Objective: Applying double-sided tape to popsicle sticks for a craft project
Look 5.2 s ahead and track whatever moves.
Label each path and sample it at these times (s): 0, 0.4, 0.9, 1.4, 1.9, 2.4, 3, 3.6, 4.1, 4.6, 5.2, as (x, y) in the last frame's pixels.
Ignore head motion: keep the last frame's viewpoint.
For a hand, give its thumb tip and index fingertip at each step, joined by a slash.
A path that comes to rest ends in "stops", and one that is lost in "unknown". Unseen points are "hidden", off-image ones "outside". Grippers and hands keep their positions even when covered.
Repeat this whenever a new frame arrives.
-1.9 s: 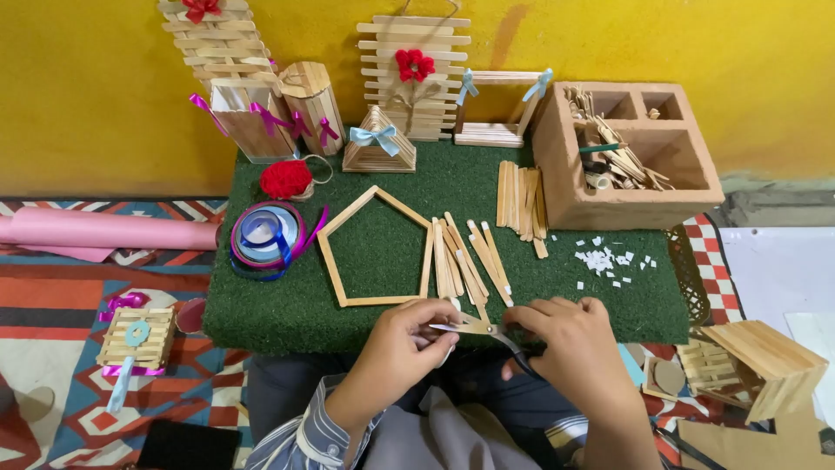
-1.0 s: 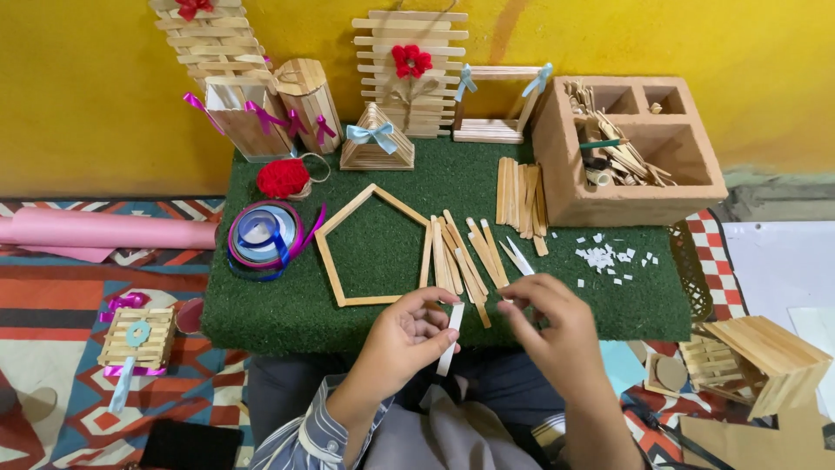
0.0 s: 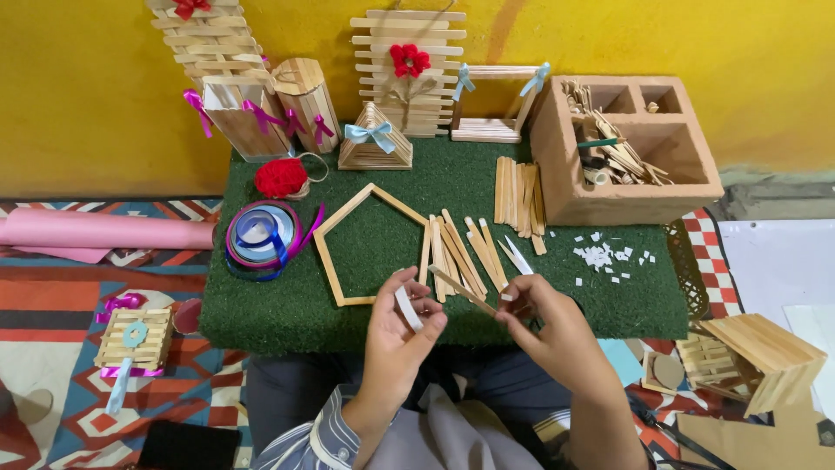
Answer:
roll of white double-sided tape: (408, 309) (423, 299) (404, 296) (398, 297) (398, 297) (419, 295) (440, 317) (394, 295) (415, 293) (414, 298) (392, 284)
wooden popsicle stick: (465, 292) (423, 291) (417, 297) (417, 306) (420, 310) (424, 303) (424, 294) (482, 247) (482, 260) stops
left hand: (443, 323)/(416, 271) (441, 306)/(445, 303) (439, 308)/(439, 302) (442, 313)/(438, 304) (444, 313)/(447, 307) (444, 322)/(443, 312) (435, 310)/(436, 310) (430, 312)/(425, 274) (430, 327)/(427, 266) (437, 339)/(444, 284) (400, 313)/(416, 294)
right hand: (501, 320)/(507, 299) (489, 311)/(489, 302) (471, 317)/(470, 315) (471, 315)/(469, 314) (468, 312)/(467, 310) (468, 336)/(470, 318) (476, 315)/(473, 312) (508, 288)/(510, 296) (501, 286)/(505, 283) (448, 331)/(449, 312) (545, 311)/(547, 290)

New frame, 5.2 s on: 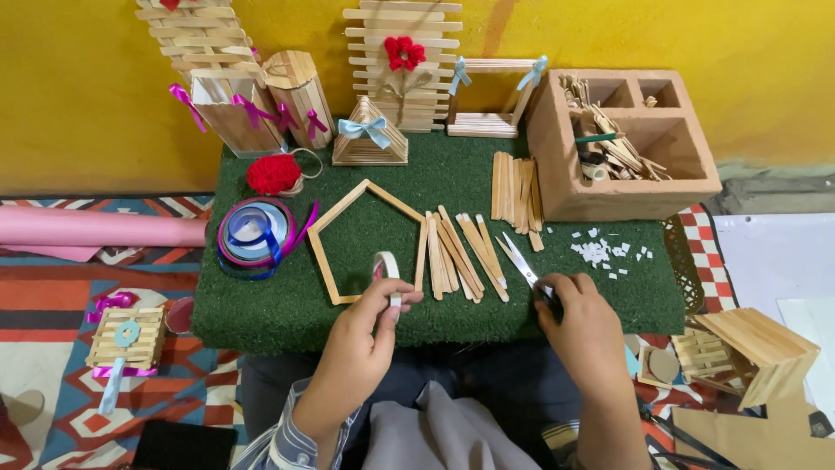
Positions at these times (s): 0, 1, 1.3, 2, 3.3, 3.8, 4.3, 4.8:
black-handled scissors: (532, 278) (467, 305) (463, 303) (475, 306) (535, 275) stops
roll of white double-sided tape: (388, 282) (416, 283) (414, 291) (423, 288) (453, 310) (370, 282) (415, 292) (405, 292)
wooden popsicle stick: hidden hidden hidden hidden (457, 259) (458, 260) (424, 298) (408, 304)
left hand: (395, 311)/(412, 292) (417, 303)/(428, 275) (420, 314)/(435, 287) (425, 315)/(441, 293) (450, 334)/(460, 302) (394, 305)/(390, 271) (444, 319)/(440, 284) (428, 313)/(425, 303)
right hand: (541, 307)/(543, 286) (478, 353)/(478, 300) (490, 339)/(474, 301) (506, 329)/(484, 301) (457, 313)/(462, 306) (473, 283)/(480, 274) (466, 323)/(472, 308) (459, 319)/(459, 319)

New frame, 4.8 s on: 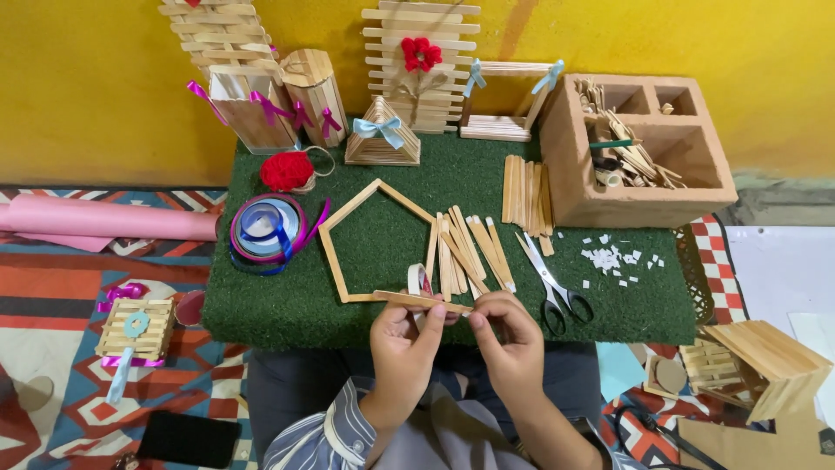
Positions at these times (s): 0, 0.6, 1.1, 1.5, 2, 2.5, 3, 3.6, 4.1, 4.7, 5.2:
black-handled scissors: (547, 278) (547, 278) (547, 278) (547, 278) (547, 278) (547, 278) (547, 278) (549, 278) (560, 301) (487, 322) (489, 325)
roll of white double-sided tape: (420, 290) (417, 293) (416, 294) (425, 293) (415, 287) (453, 294) (443, 286) (425, 287) (430, 286) (432, 325) (436, 332)
wooden popsicle stick: (423, 303) (426, 312) (428, 319) (421, 304) (495, 257) (496, 265) stops
left hand: (442, 312)/(439, 302) (450, 317)/(447, 304) (451, 323)/(452, 311) (439, 313)/(440, 304) (427, 316)/(424, 266) (465, 333)/(467, 280) (458, 329)/(464, 283) (427, 309)/(427, 274) (430, 300)/(432, 271) (442, 334)/(453, 305) (443, 338)/(456, 312)
right hand: (472, 319)/(473, 319) (471, 317)/(472, 315) (466, 314)/(473, 315) (476, 317)/(473, 304) (521, 290)/(526, 298) (478, 333)/(478, 303) (474, 330)/(470, 299) (563, 318)/(567, 293) (577, 347)/(563, 295) (518, 361)/(496, 324) (524, 361)/(499, 327)

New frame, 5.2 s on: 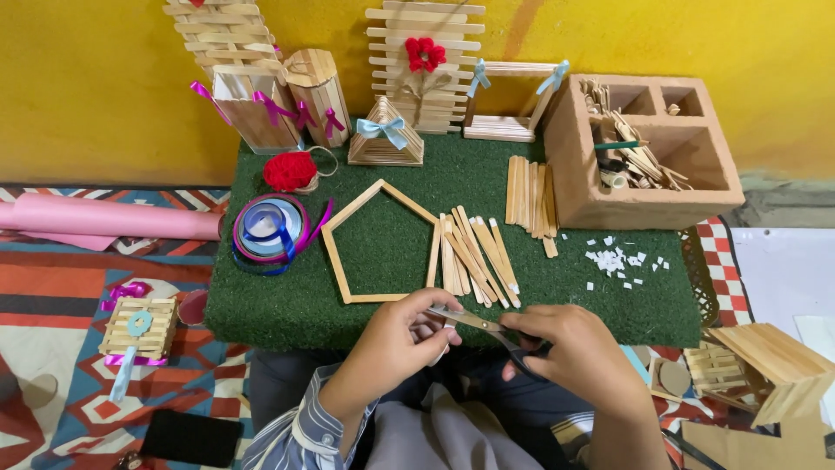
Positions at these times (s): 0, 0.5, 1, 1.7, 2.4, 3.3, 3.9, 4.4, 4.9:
black-handled scissors: (492, 326) (496, 326) (565, 283) (559, 282) stops
roll of white double-sided tape: (438, 333) (443, 334) (437, 318) (467, 339) (412, 274) (435, 305) (436, 313) stops
wooden popsicle stick: hidden hidden hidden hidden (477, 261) (448, 314) stops
left hand: (446, 340)/(459, 314) (445, 345)/(462, 316) (438, 329)/(446, 295) (473, 340)/(483, 305) (415, 293)/(416, 265) (451, 326)/(458, 305) (453, 332)/(462, 319) stops
right hand: (527, 363)/(502, 329) (525, 355)/(507, 322) (576, 315)/(591, 291) (490, 316)/(494, 301) (497, 292)/(501, 265) (485, 309)/(486, 300) (474, 308)/(474, 301) stops

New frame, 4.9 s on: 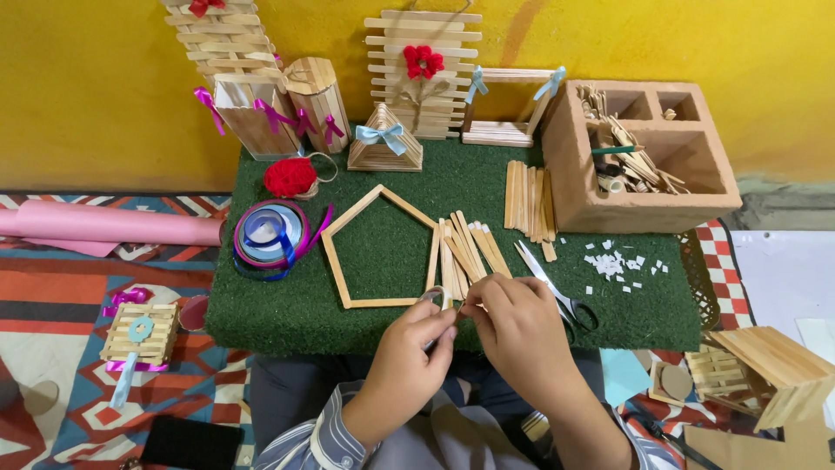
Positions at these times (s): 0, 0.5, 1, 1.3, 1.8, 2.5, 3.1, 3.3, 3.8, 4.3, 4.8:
black-handled scissors: (548, 285) (548, 285) (548, 285) (548, 285) (548, 285) (548, 285) (552, 288) (563, 292) (509, 325) (488, 332) (492, 335)
roll of white double-sided tape: (434, 315) (434, 322) (419, 287) (426, 289) (424, 289) (422, 290) (424, 296) (420, 293) (437, 308) (429, 326) (444, 335)
wooden popsicle stick: (450, 319) (447, 316) (500, 260) (499, 261) (503, 269) stops
left hand: (452, 334)/(463, 321) (448, 331)/(462, 313) (425, 314)/(430, 267) (437, 322)/(432, 265) (443, 330)/(451, 279) (443, 330)/(447, 284) (427, 311)/(429, 281) (422, 306)/(426, 277) (439, 323)/(445, 289) (442, 338)/(453, 308) (450, 347)/(462, 324)
right hand: (471, 310)/(473, 302) (478, 299)/(460, 297) (505, 295)/(510, 282) (505, 281)/(515, 278) (457, 330)/(452, 307) (457, 336)/(451, 308) (570, 333)/(569, 298) (580, 335)/(582, 306) (500, 381)/(512, 318) (513, 377)/(497, 333) (530, 363)/(501, 336)

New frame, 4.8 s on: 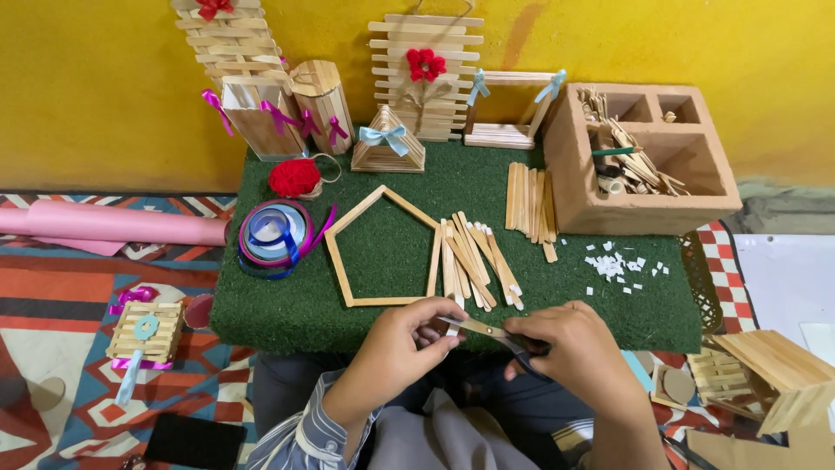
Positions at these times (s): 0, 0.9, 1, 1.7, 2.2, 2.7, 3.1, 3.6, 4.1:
black-handled scissors: (496, 333) (547, 286) stops
roll of white double-sided tape: (447, 333) (441, 328) (446, 325) (440, 301) (416, 292) (436, 292) (417, 290) stops
wooden popsicle stick: (467, 266) (467, 266) (467, 266) (467, 266) (472, 269) (441, 306) (421, 301) (426, 313) (433, 317)
left hand: (454, 345)/(465, 322) (445, 340)/(452, 306) (447, 340)/(454, 307) (448, 329)/(433, 265) (429, 312)/(436, 290) (459, 324)/(467, 322) (436, 310)/(438, 303) (450, 318)/(453, 314) (451, 319)/(454, 315)
right hand: (533, 362)/(505, 335) (554, 330)/(572, 291) (553, 315)/(554, 284) (488, 308)/(491, 297) (488, 292)/(501, 290) (473, 339)/(490, 329) (476, 329)/(474, 329) (473, 322)/(471, 323) (471, 322)/(473, 326)

